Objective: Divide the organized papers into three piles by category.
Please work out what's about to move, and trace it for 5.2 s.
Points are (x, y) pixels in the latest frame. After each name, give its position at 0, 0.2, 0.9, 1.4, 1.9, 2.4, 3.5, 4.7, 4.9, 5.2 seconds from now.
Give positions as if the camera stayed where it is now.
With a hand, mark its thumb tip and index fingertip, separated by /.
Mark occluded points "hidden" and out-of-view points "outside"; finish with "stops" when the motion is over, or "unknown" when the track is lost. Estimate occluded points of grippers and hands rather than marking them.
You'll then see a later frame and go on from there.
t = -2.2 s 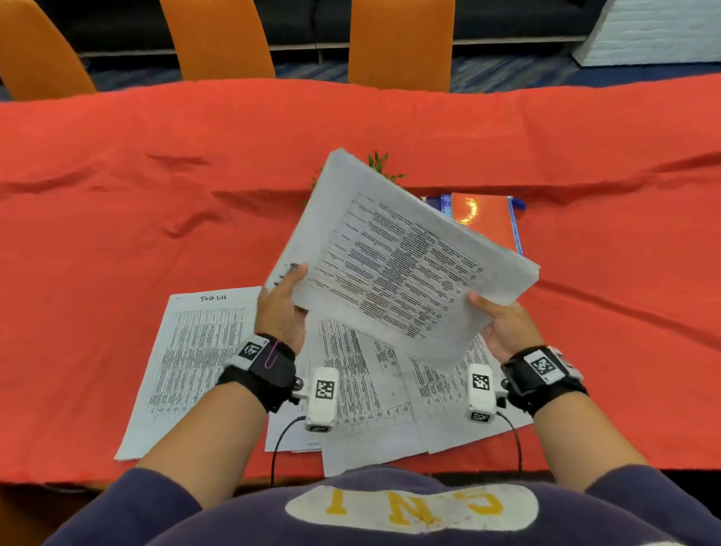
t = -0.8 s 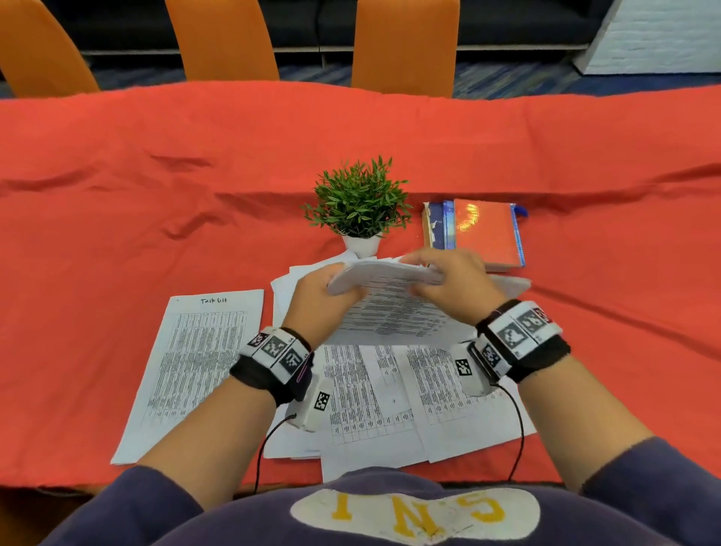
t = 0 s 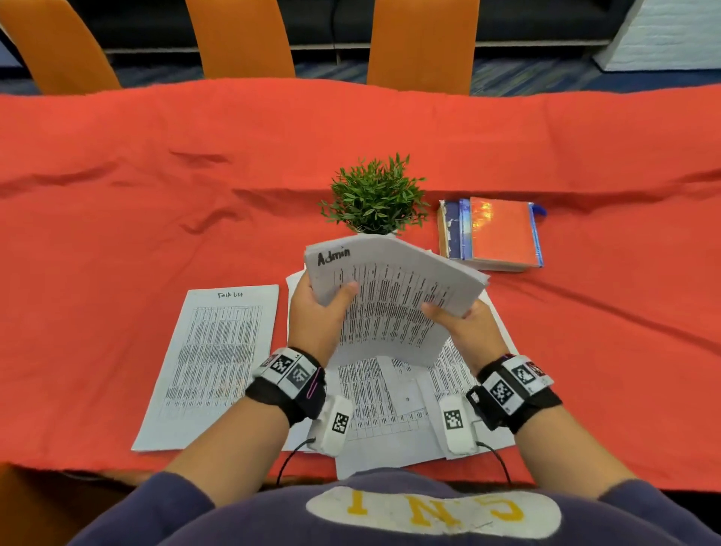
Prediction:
stack of printed papers headed Admin: (391, 299) (390, 298) (394, 316) (392, 310) (394, 290) (385, 304) (384, 360) stops
left hand: (351, 280)/(343, 268) (346, 278)/(341, 266) (324, 254)/(326, 260) (288, 261)/(307, 253) (329, 258)/(332, 252) (340, 283)/(328, 266) (345, 338)/(348, 322) stops
right hand: (423, 306)/(425, 289) (417, 304)/(421, 288) (416, 317)/(423, 295) (423, 310)/(426, 292) (425, 291)/(427, 276) (411, 308)/(414, 294) (382, 284)/(386, 236) (365, 255)/(368, 267) (366, 253)/(366, 266) (368, 259)/(372, 269)

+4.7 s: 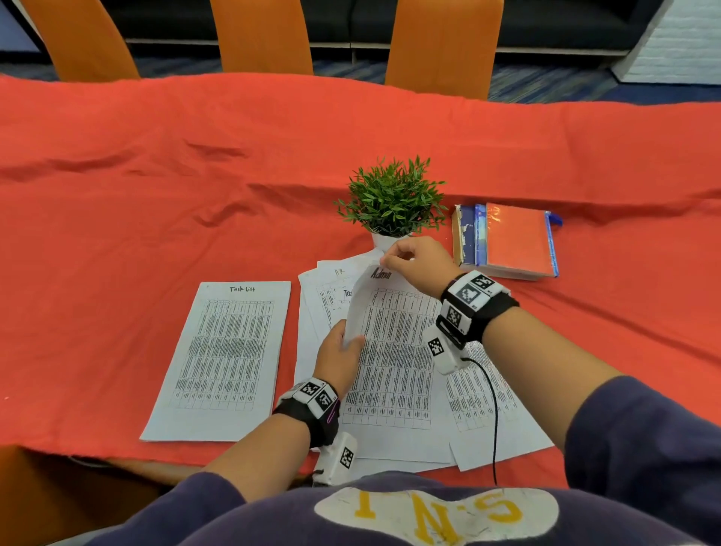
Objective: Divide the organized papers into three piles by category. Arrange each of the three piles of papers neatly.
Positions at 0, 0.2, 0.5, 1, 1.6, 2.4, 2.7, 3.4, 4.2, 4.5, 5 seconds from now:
stack of printed papers headed Admin: (397, 358) (396, 357) (395, 360) (397, 358) (364, 345) (408, 334) (406, 327) (412, 282) (404, 309) (405, 300) (280, 280)
single printed sheet headed Admin: (397, 358) (396, 357) (395, 360) (397, 358) (508, 175) hidden hidden hidden hidden hidden hidden
left hand: (361, 334)/(365, 327) (360, 334)/(365, 326) (360, 334)/(364, 328) (363, 332)/(366, 326) (321, 328)/(325, 320) (358, 302)/(373, 299) (367, 307)/(371, 296) (355, 294)/(357, 270) (350, 311)/(353, 290) (348, 326)/(354, 316) (217, 305)/(220, 303)
right hand: (384, 257)/(386, 269) (385, 254)/(384, 268) (388, 261)/(391, 271) (395, 266)/(401, 268) (564, 73)/(547, 69) (403, 236)/(397, 239) (402, 235)/(408, 215) (457, 282)/(458, 265) (425, 328)/(434, 306) (433, 336)/(432, 321) (332, 289)/(330, 291)

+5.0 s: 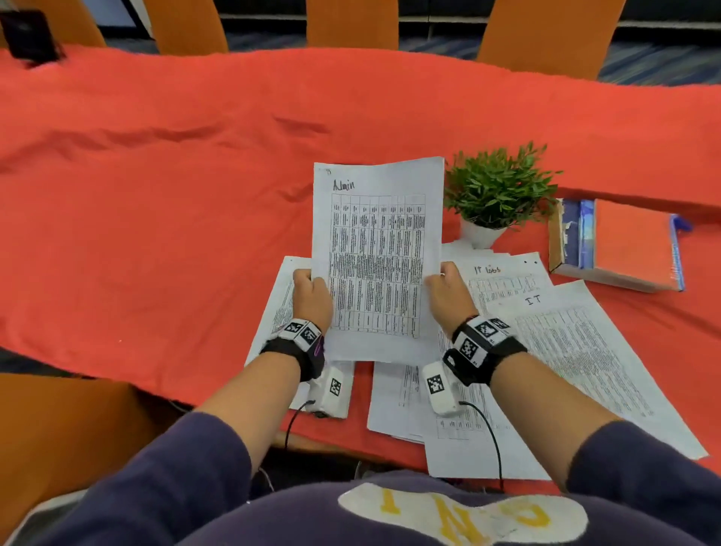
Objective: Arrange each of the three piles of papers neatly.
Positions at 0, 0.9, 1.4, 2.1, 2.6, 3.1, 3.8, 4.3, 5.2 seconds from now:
stack of printed papers headed Admin: (377, 262) (313, 333) (307, 330) stops
gathered stack of printed papers (IT, HR, Task list): (584, 366) (584, 366) (584, 366) (545, 370) (570, 330) (544, 333) (568, 362) stops
printed sheets headed Task list: (479, 428) (479, 428) (479, 428) (479, 428) (479, 428) (479, 428) (479, 428) (498, 371) (506, 371)
left hand: (314, 281)/(316, 278) (253, 337)/(257, 325) (330, 318)/(321, 305) (488, 348)/(475, 335) (453, 351)/(454, 344) (503, 352)/(511, 337) (441, 375)/(413, 349) (429, 355)/(428, 344) (447, 344)/(427, 318)
right hand: (431, 278)/(428, 280) (358, 339)/(365, 327) (454, 329)/(457, 320) (623, 393)/(651, 376) (678, 366)/(678, 338) (618, 362)/(617, 347) (633, 400)/(637, 381) stops

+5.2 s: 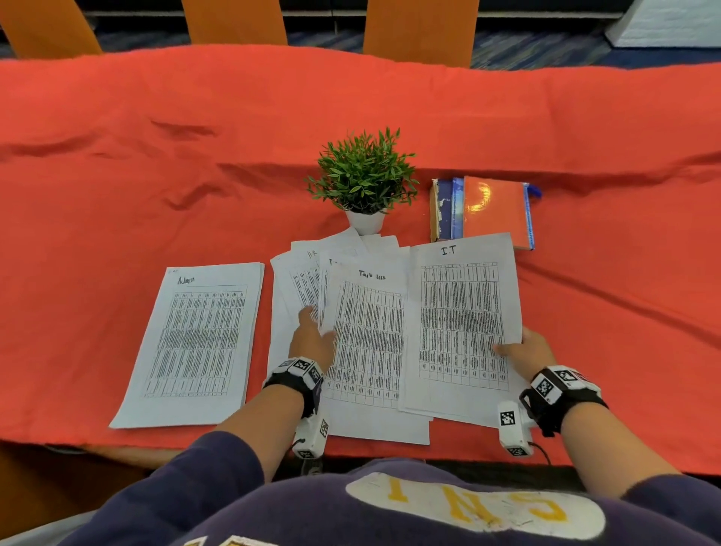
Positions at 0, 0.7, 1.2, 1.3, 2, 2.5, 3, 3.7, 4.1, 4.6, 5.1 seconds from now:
gathered stack of printed papers (IT, HR, Task list): (462, 326) (500, 276) (406, 315) (403, 318) (458, 321) (478, 324) (495, 290) (392, 310) (306, 309) (215, 319) (227, 317)
printed sheets headed Task list: (367, 347) (371, 298) (406, 314) (404, 318) (460, 322) (480, 325) (496, 290) hidden hidden hidden hidden
printed sheet headed HR: (310, 276) (310, 276) (310, 276) (310, 276) (310, 276) (342, 298) (338, 307) (392, 310) (304, 309) (211, 320) (223, 317)
printed sheets with bold Task list heading: hidden hidden hidden hidden hidden hidden hidden (298, 299) (298, 299) (346, 343) (376, 330)
left hand: (331, 330)/(313, 308) (321, 284)/(326, 277) (344, 295)/(342, 294) (345, 299)/(340, 291) (325, 327)/(295, 323) (319, 328)/(305, 323) (296, 325)/(298, 307) (343, 318)/(332, 304) (267, 317)/(269, 305) (183, 338)/(183, 321) (196, 334)/(198, 318)
right hand: (496, 349)/(497, 332) (516, 307)/(519, 288) (466, 288)/(440, 304) (436, 310)/(435, 305) (495, 331)/(498, 320) (516, 336)/(520, 323) (530, 302)/(533, 286) (436, 291)/(434, 291) (372, 297)/(378, 311) (381, 349)/(395, 323) (419, 339)/(417, 330)

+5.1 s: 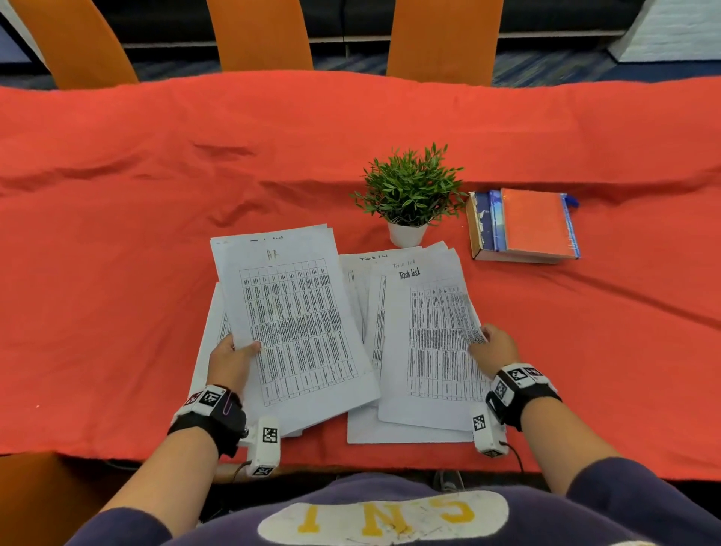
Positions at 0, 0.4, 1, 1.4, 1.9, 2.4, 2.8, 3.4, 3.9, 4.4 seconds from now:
gathered stack of printed papers (IT, HR, Task list): (293, 329) (312, 329) (360, 331) (446, 321) (452, 279) (463, 291) (458, 289) (461, 282) (427, 232) (463, 299)
printed sheet headed HR: (293, 329) (334, 329) (464, 319) hidden hidden hidden hidden hidden hidden hidden
printed sheets with bold Task list heading: (434, 340) (482, 319) (480, 262) (452, 320) hidden hidden hidden hidden hidden hidden
left hand: (258, 346)/(259, 331) (274, 343)/(275, 331) (334, 335)/(331, 322) (381, 327)/(392, 315) (403, 305)/(397, 287) (410, 287)/(404, 268) (404, 283)/(404, 262) (409, 256)/(403, 241) (359, 243)/(351, 227) (377, 298)/(371, 281)
right hand: (475, 348)/(471, 340) (516, 327)/(530, 294) (518, 292)/(518, 263) (484, 324)/(487, 308) (491, 315)/(493, 293) (488, 303)/(492, 283) (486, 298)/(490, 276) (481, 301)/(484, 279) (509, 300)/(501, 287) (539, 308)/(534, 292)

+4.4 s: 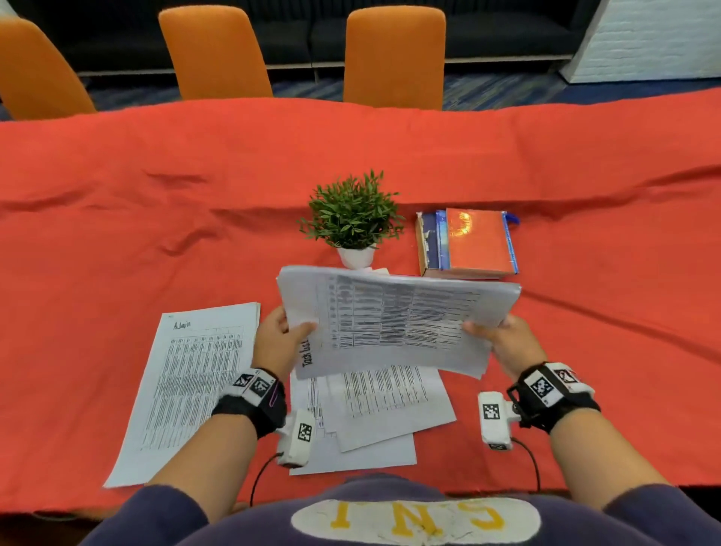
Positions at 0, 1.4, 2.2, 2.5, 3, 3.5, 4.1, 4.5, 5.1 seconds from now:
gathered stack of printed papers (IT, HR, Task list): (394, 322) (391, 330) (396, 333) (395, 316) (397, 280) (384, 306) (306, 298) (197, 355) (200, 386)
left hand: (311, 325)/(306, 308) (303, 306)/(307, 320) (322, 326)/(317, 313) (349, 288)/(348, 292) (322, 279)/(322, 278) (326, 314)/(325, 305) (249, 329)/(247, 321) (128, 381)/(131, 374) (142, 409)/(142, 390)
right hand: (463, 328)/(462, 311) (467, 286)/(468, 294) (449, 327)/(461, 311) (412, 304)/(424, 247) (424, 273)/(432, 265) (403, 322)/(409, 309) (359, 316)/(355, 313) (246, 368)/(251, 364) (247, 398)/(250, 384)

